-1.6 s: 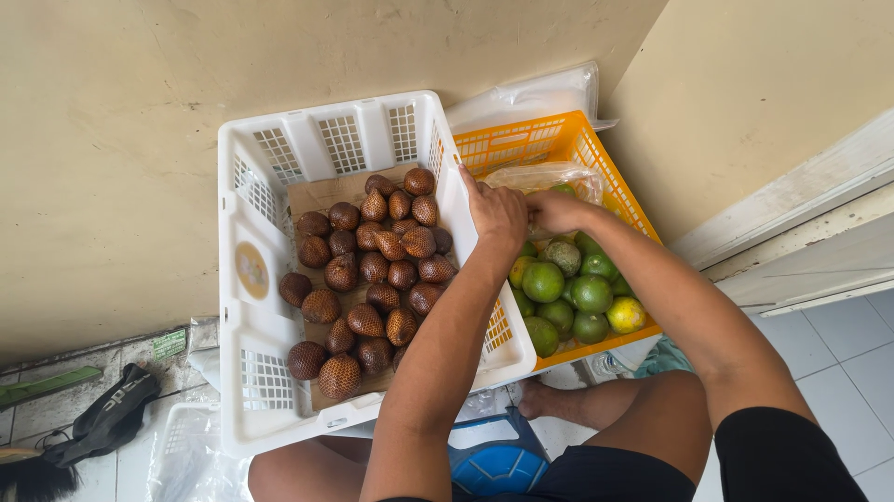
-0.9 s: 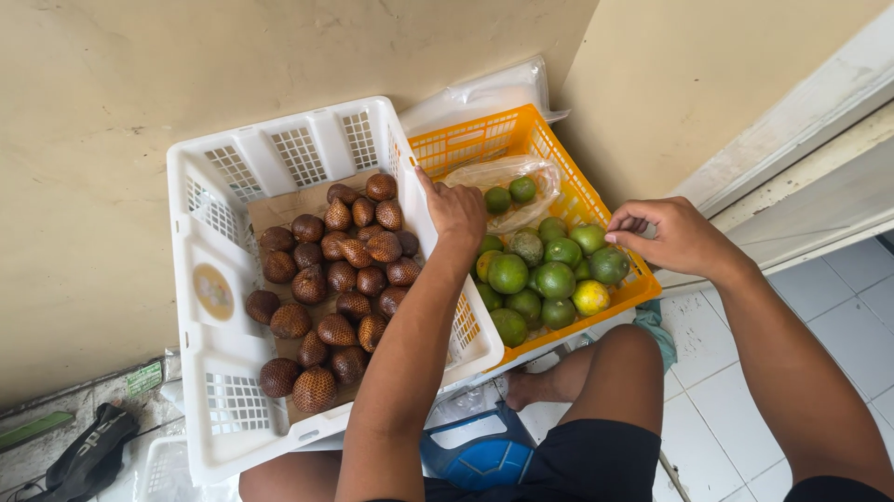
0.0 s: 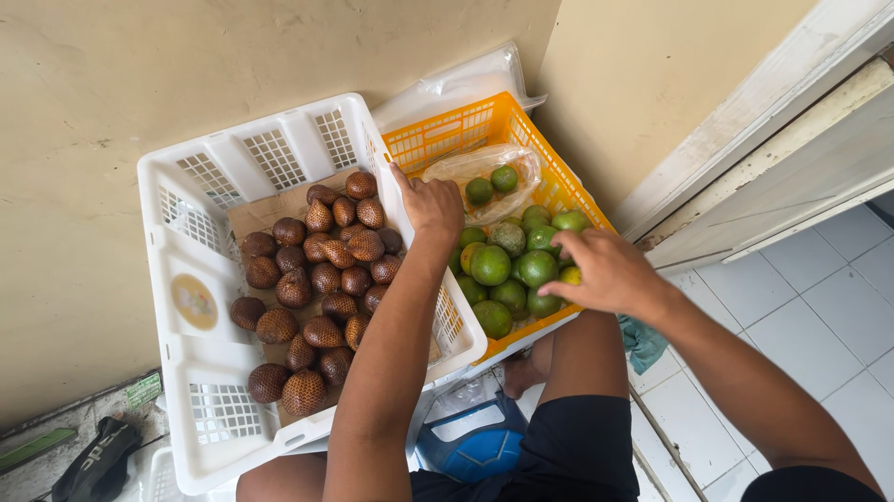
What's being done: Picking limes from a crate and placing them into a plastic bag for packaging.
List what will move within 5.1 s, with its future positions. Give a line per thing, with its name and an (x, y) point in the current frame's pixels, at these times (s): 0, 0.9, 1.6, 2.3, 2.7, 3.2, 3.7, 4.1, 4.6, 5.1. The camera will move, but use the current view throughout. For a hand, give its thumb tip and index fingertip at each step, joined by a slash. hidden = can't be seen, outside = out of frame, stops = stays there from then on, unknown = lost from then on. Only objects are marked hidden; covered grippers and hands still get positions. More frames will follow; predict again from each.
clear zip plastic bag: (486, 183) (458, 176) (490, 168) (489, 169) (489, 171) (470, 177) (488, 180) (490, 181) (483, 181) (482, 181)
green lime: (538, 269) (482, 179) hidden hidden hidden hidden hidden hidden (450, 195) (450, 195)
left hand: (442, 194)/(438, 199) (449, 197)/(442, 203) (447, 196)/(442, 202) (447, 193)/(443, 199) (447, 194)/(442, 200) (448, 192)/(443, 198) (449, 194)/(444, 198) (448, 196)/(442, 202) (469, 219)/(470, 224) (457, 222)/(457, 221)
right hand: (547, 286)/(551, 245) (476, 197)/(482, 162) (462, 195)/(463, 182) (454, 220)/(461, 208) (454, 213)/(459, 205) (475, 176)/(472, 176) (552, 160)/(544, 161) (552, 175)/(548, 172) stops

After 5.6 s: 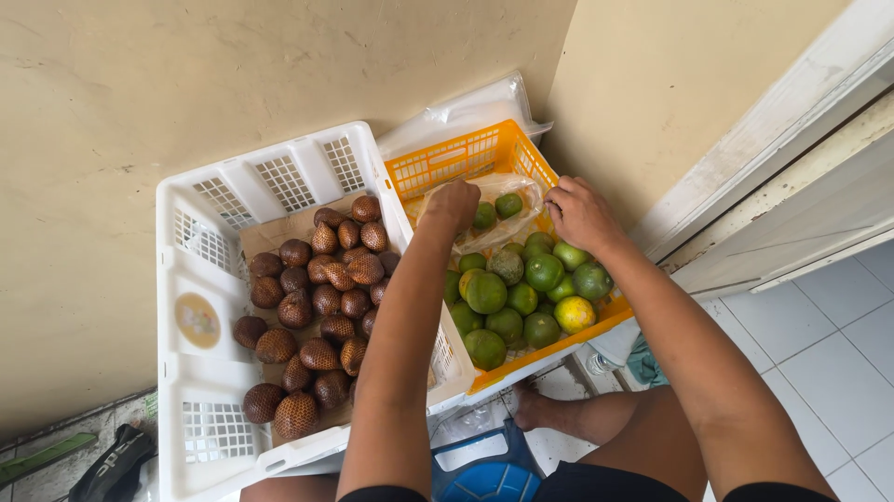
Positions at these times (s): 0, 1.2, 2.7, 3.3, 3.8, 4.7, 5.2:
clear zip plastic bag: (489, 208) (485, 208) (489, 207) (489, 207) (489, 207) (474, 197) (484, 199)
green lime: (486, 291) (486, 291) (486, 291) (486, 291) (486, 291) (464, 206) (467, 230)
left hand: (464, 202)/(468, 206) (470, 229)/(472, 226) (472, 170)/(485, 158) (445, 233)/(442, 219) (443, 228)/(440, 218) stops
right hand: (550, 205)/(551, 204) (549, 206)/(548, 204) (545, 203)/(544, 201) (546, 205)/(544, 200) (498, 259)/(488, 234) (461, 227)/(465, 187) (477, 220)/(473, 213)

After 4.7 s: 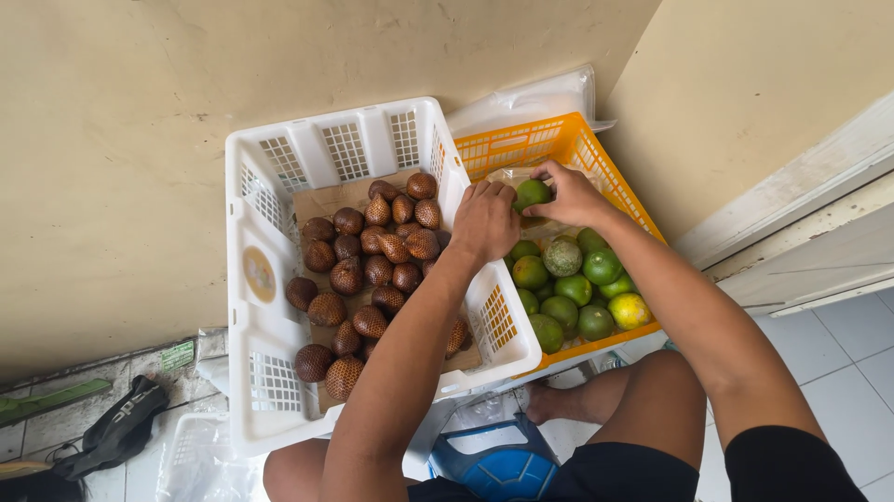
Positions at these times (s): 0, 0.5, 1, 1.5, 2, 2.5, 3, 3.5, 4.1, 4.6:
green lime: (513, 207) (513, 207) (513, 207) (513, 207) (522, 208) (522, 194) (521, 178) (517, 201) (513, 194) (512, 193)
green lime: (531, 195) (531, 220) (530, 224) (530, 224) (535, 225) (546, 222) (537, 208) (535, 226) (528, 222) (524, 220)
green lime: (569, 198) (569, 198) (569, 198) (569, 198) (567, 197) (572, 199) (569, 195) (565, 194) (563, 196) (539, 201)
green lime: hidden hidden hidden hidden hidden (509, 236) (500, 207) (493, 226) (489, 220) (487, 214)
left hand: (511, 211)/(512, 205) (510, 212)/(512, 208) (512, 216)/(509, 207) (510, 218)/(491, 183) (504, 207)/(500, 193) (532, 200)/(511, 198) (484, 166)/(493, 151) (507, 178)/(499, 176) (495, 171)/(488, 160) (480, 159)/(473, 165)
right hand: (526, 216)/(533, 177) (541, 211)/(536, 204) (582, 188)/(578, 169) (585, 172)/(592, 162) (593, 175)/(599, 156) (603, 170)/(594, 152) (625, 156)/(624, 147) (616, 156)/(603, 144) (602, 164)/(597, 145) (599, 159)/(598, 154)

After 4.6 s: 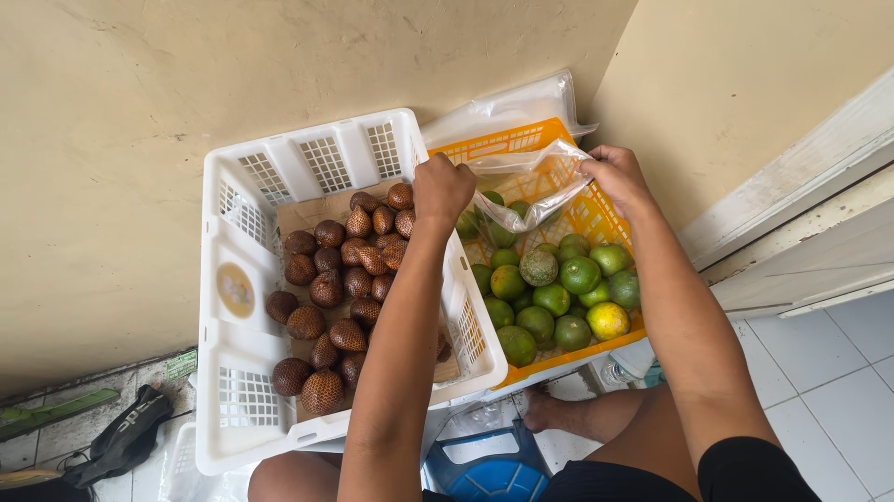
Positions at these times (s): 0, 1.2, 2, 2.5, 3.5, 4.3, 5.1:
clear zip plastic bag: (520, 195) (524, 186) (531, 187) (528, 184) (523, 185) (531, 179) (535, 180)
green lime: (520, 211) hidden (554, 206) stops
left hand: (455, 170)/(450, 176) (456, 162)/(453, 165) (473, 168)/(467, 160) (443, 153)/(443, 149) (431, 150)/(437, 135) (456, 130)/(451, 122) (425, 144)/(436, 133)
right hand: (579, 166)/(579, 161) (603, 160)/(594, 156) (605, 175)/(600, 146) (628, 158)/(626, 144) (627, 152)/(627, 136) (636, 154)/(622, 126) (662, 140)/(653, 132)

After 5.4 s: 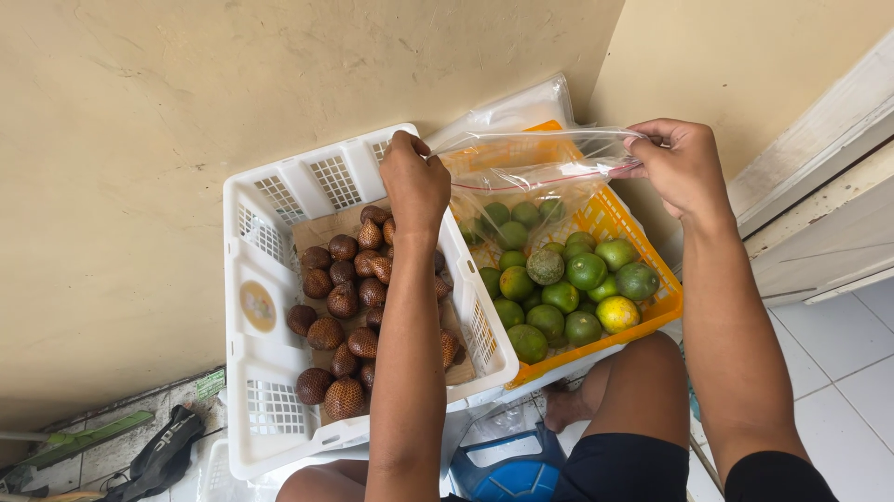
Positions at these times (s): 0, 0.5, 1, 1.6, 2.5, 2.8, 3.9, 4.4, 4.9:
clear zip plastic bag: (525, 187) (546, 179) (542, 189) (541, 190) (541, 186) (537, 190) (544, 181) (538, 173) (530, 162)
left hand: (425, 162)/(423, 154) (468, 135)/(469, 150) (449, 165)/(448, 162) (432, 156)/(431, 148) (429, 149)/(431, 141) (428, 149)/(431, 142) (458, 135)/(464, 131) (447, 142)/(456, 143) (430, 138)/(438, 135)
right hand: (629, 140)/(624, 135) (665, 154)/(644, 129) (655, 165)/(654, 142) (675, 147)/(682, 118) (723, 95)/(735, 92) (644, 172)/(654, 139) (656, 139)/(669, 130) (590, 171)/(593, 164) (563, 171)/(565, 157)

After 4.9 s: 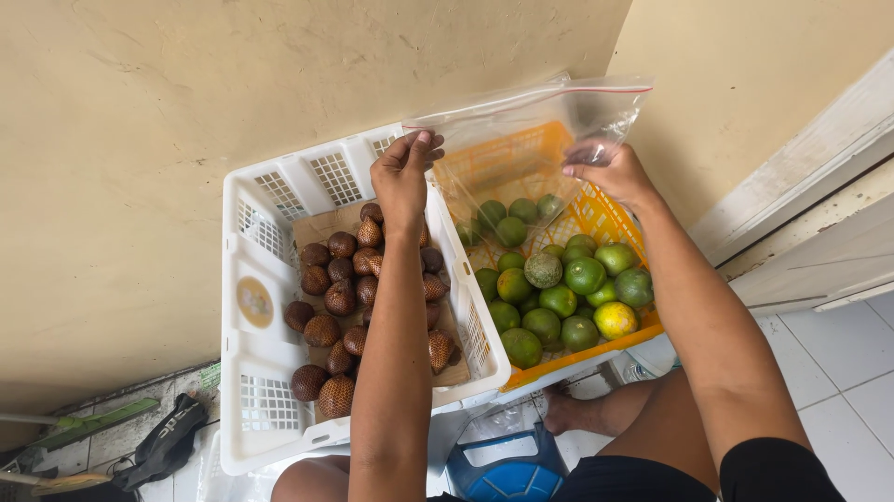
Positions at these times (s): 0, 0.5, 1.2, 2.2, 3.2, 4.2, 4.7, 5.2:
clear zip plastic bag: (528, 160) (522, 166) (531, 162) (536, 157) (510, 154) (533, 170) (530, 174) (525, 182)
green lime: (492, 213) (492, 215) (499, 206) (504, 226) (491, 202) (513, 213) (505, 212) (501, 217)
green lime: (511, 231) (513, 229) (524, 221) (527, 235) (511, 218) (539, 224) (530, 221) (523, 229)
green lime: (549, 206) (549, 205) (564, 212) (569, 221) (558, 211) (589, 222) (576, 219) (567, 219)
green lime: (522, 211) (524, 209) (538, 206) (542, 218) (530, 204) (559, 214) (548, 208) (539, 211)
green lime: (468, 231) (468, 233) (475, 227) (482, 244) (464, 216) (485, 230) (481, 230) (476, 230)
left hand: (425, 134)/(433, 131) (459, 177)/(459, 173) (454, 141)/(458, 144) (463, 194)/(461, 184) (439, 159)/(441, 159) (447, 152)/(450, 152) (449, 160)/(457, 161) (463, 171)/(465, 169)
right hand: (563, 170)/(564, 155) (579, 143)/(579, 151) (595, 143)/(594, 149) (606, 133)/(596, 141) (577, 169)/(572, 166) (627, 138)/(619, 134) (622, 141)/(608, 144) (589, 156)/(588, 152)

